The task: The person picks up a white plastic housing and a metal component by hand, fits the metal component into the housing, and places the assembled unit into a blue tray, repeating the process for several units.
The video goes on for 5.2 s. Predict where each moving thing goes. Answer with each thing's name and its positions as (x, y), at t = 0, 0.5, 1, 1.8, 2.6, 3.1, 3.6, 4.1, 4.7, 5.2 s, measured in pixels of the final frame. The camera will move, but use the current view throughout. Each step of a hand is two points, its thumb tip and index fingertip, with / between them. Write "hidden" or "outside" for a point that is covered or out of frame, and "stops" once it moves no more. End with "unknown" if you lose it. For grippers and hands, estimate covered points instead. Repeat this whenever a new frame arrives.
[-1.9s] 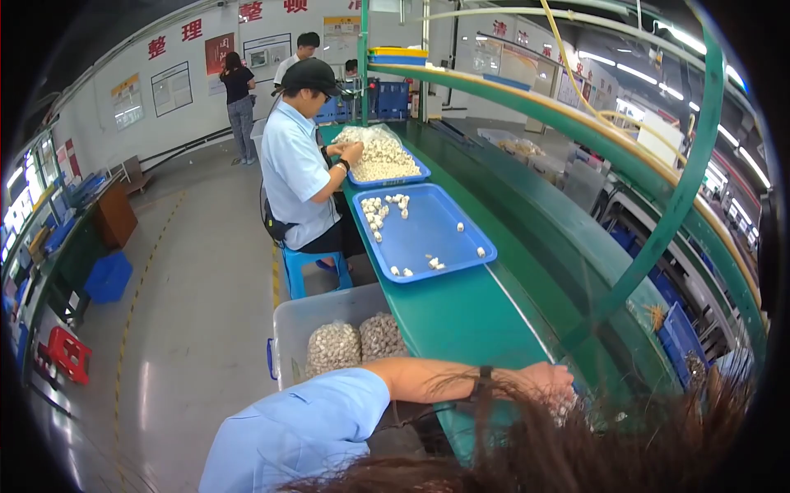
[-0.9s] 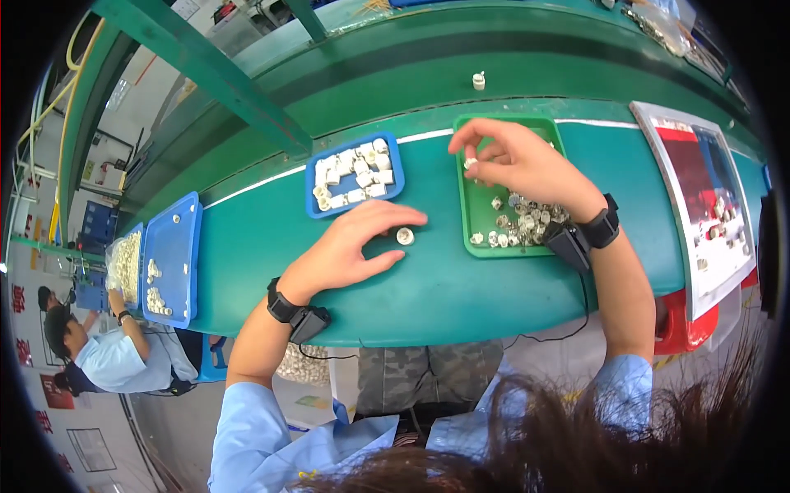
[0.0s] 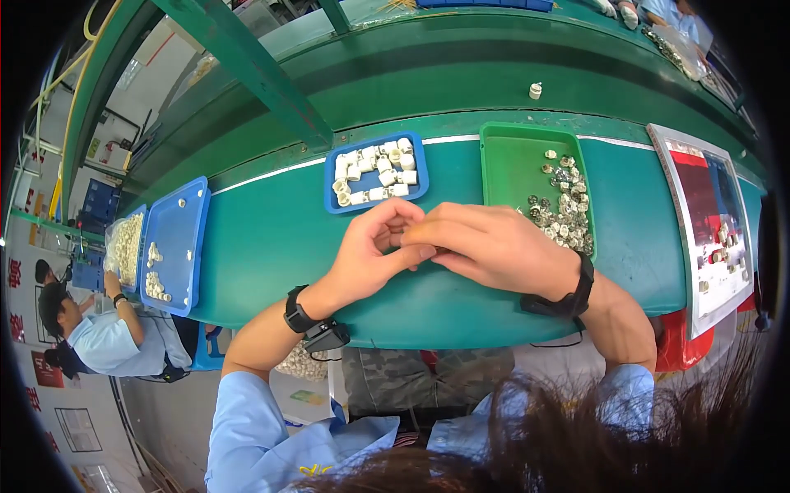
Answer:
white plastic housing: (425, 236) (425, 236) (425, 236) (425, 236) (425, 236) (425, 236) (432, 235) (433, 234) (440, 244) (437, 248)
small metal and ceramic insert: (457, 205) (424, 236) (425, 233) (428, 232) (433, 227) (442, 218) (440, 231) (440, 231) (433, 235) (438, 238)
left hand: (427, 252)/(426, 219) (417, 250)/(421, 224) (418, 250)/(415, 226) (416, 242)/(419, 225) (428, 238)/(421, 214) (425, 242)/(421, 208) (433, 245)/(430, 230) (433, 244)/(430, 229) (444, 260)/(434, 245) (443, 263)/(437, 254)
right hand: (438, 255)/(412, 238) (448, 242)/(441, 232) (447, 246)/(439, 237) (443, 229)/(443, 228) (438, 237)/(436, 213) (449, 226)/(444, 191) (450, 237)/(440, 215) (451, 239)/(439, 219) (445, 257)/(422, 227) (448, 260)/(434, 232)

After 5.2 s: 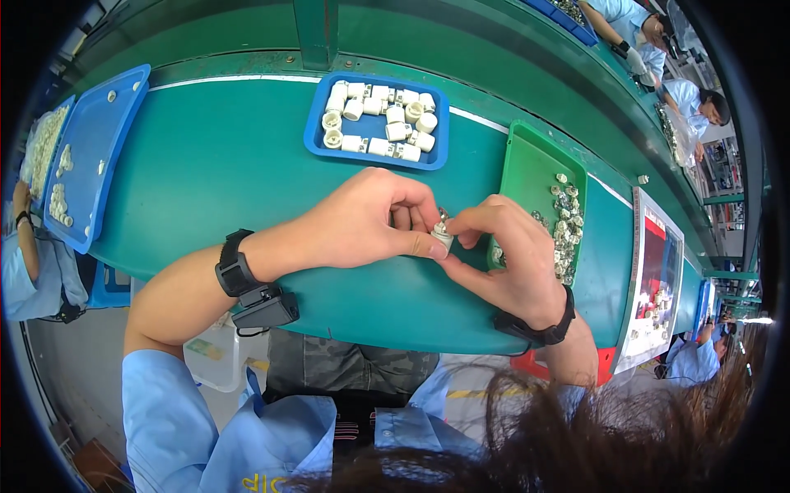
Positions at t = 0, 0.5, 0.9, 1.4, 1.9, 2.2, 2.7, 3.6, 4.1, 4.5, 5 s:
white plastic housing: (441, 239) (444, 240) (452, 246) (447, 250) (433, 183) (334, 48) (326, 30) (334, 37) (333, 31) (320, 23) (313, 9)
small metal and ceramic insert: (442, 227) (447, 231) (454, 237) (444, 206) (431, 172) (323, 32) (328, 28) (341, 43) (352, 50) (337, 39) (341, 37)
left hand: (443, 258)/(429, 242) (445, 264)/(425, 241) (448, 269)/(428, 251) (448, 272)/(420, 273) (432, 195)/(432, 214) (356, 58)/(367, 106) (352, 47)/(351, 96) (363, 67)/(362, 98) (368, 81)/(364, 104) (351, 53)/(373, 89) (354, 40)/(373, 79)
right hand: (443, 254)/(450, 223) (441, 255)/(441, 204) (440, 255)/(437, 195) (439, 262)/(435, 213) (430, 209)/(425, 158) (356, 85)/(355, 57) (344, 67)/(351, 29) (366, 86)/(359, 41) (375, 71)/(359, 49) (372, 60)/(371, 44) (377, 87)/(361, 41)

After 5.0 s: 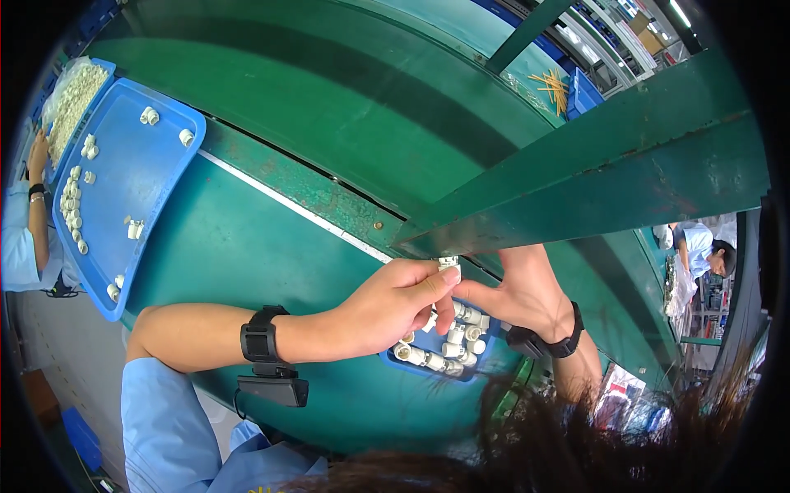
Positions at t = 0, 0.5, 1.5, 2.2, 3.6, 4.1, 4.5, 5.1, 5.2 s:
white plastic housing: (449, 270) (457, 270) (545, 272) (607, 365) stops
small metal and ceramic insert: (448, 261) (454, 263) hidden hidden (611, 460) stops
white plastic housing: hidden hidden hidden hidden (435, 400) (431, 402) (438, 411) (446, 425) (446, 425)
small metal and ceramic insert: hidden hidden hidden hidden (488, 396) (489, 397) (449, 430) (460, 417) (458, 414)
left hand: (457, 266)/(456, 305) (461, 263)/(471, 298) (438, 334)/(440, 320) (442, 331)/(453, 311) (425, 406)/(444, 397) (416, 416)/(441, 399) (438, 440)/(455, 424) (449, 422)/(459, 407) (448, 419)/(458, 405)
right hand: (452, 294)/(456, 235) (454, 299)/(456, 239) (529, 267)/(535, 250) (501, 403)/(500, 385) (487, 403)/(494, 393) (487, 405)/(495, 395) (452, 436)/(461, 436) (463, 435)/(465, 430) (467, 427)/(468, 421)

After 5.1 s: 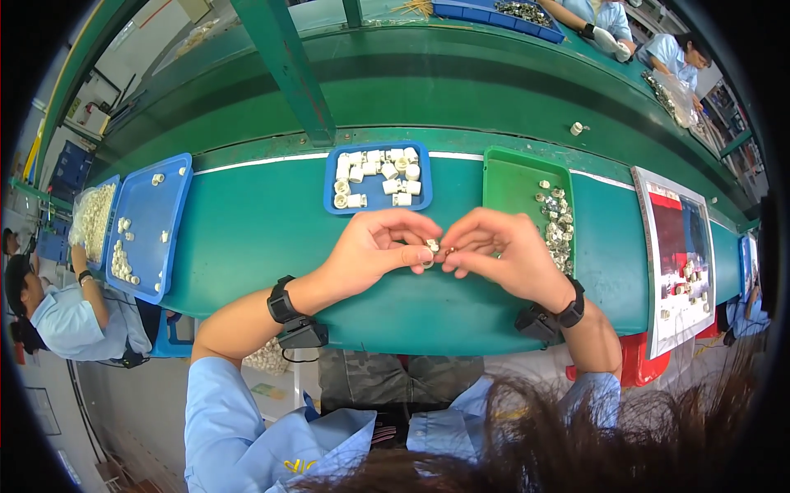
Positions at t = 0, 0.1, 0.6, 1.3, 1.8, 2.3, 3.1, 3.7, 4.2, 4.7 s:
small metal and ceramic insert: (433, 245) (433, 245) (437, 248) (434, 243) (441, 241) (440, 256) (446, 255) (435, 260) (439, 254) (446, 245)
left hand: (426, 256)/(433, 240) (424, 254)/(432, 239) (426, 254)/(434, 245) (429, 254)/(431, 207) (436, 252)/(448, 208) (428, 272)/(424, 247) (431, 270)/(427, 254) (442, 289)/(430, 274) (438, 281)/(440, 262) (433, 270)/(437, 242)
right hand: (448, 264)/(446, 256) (451, 257)/(449, 249) (451, 250)/(454, 245) (439, 246)/(442, 227) (445, 250)/(446, 213) (454, 263)/(444, 236) (457, 264)/(451, 245) (444, 283)/(426, 254) (440, 280)/(432, 241) (450, 258)/(448, 222)

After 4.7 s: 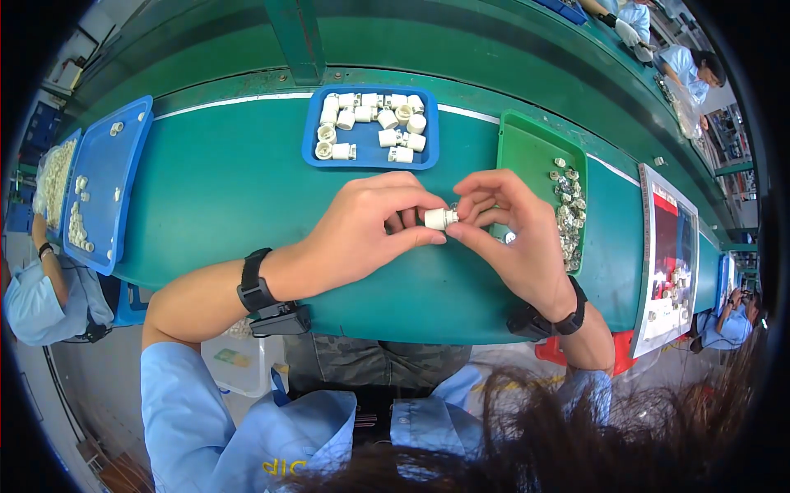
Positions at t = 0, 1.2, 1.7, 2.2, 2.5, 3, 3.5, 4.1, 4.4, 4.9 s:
white plastic housing: (434, 219) (433, 240) (436, 268) (456, 281) (472, 299) (483, 297) (464, 236) (506, 87) stops
small metal and ceramic insert: (451, 217) (447, 236) (447, 270) (470, 282) (485, 300) (494, 295) (479, 232) (508, 82) stops
left hand: (432, 244)/(440, 212) (438, 262)/(438, 238) (443, 284)/(433, 251) (440, 293)/(417, 263) (444, 299)/(414, 274) (451, 297)/(416, 274) (451, 265)/(429, 229) (396, 161)/(393, 138) (392, 154)/(391, 131) (367, 147)/(384, 122)
right hand: (454, 233)/(458, 191) (468, 241)/(463, 198) (453, 276)/(454, 232) (451, 275)/(459, 249) (454, 278)/(471, 254) (453, 280)/(475, 255) (451, 251)/(463, 215) (507, 86)/(507, 67) (555, 141)/(554, 120) (502, 221)/(504, 205)

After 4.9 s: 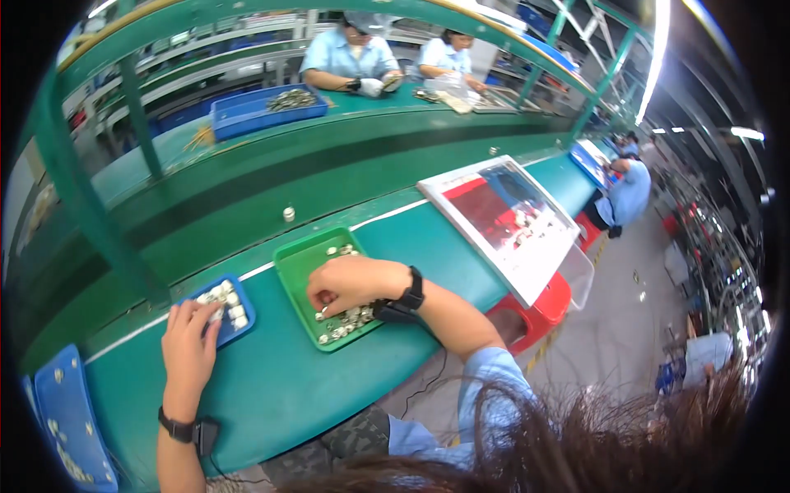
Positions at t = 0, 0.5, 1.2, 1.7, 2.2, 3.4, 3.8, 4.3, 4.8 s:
small metal and ceramic insert: hidden hidden hidden hidden hidden (280, 356) (276, 356) (268, 342) (272, 343)
left hand: (216, 330)/(214, 309) (271, 380)/(273, 367) (267, 379)/(269, 365) (280, 371)/(283, 354) (279, 371)/(284, 356) (286, 368)/(281, 351) (287, 367)/(276, 345) (273, 357)/(271, 339) (273, 357)/(275, 341)
right hand: (328, 319)/(323, 307) (325, 319)/(317, 310) (315, 299)/(302, 299) (327, 289)/(316, 279) (334, 273)/(323, 263) (301, 358)/(284, 339) (296, 352)/(281, 334) (291, 353)/(276, 329) (286, 349)/(277, 331)

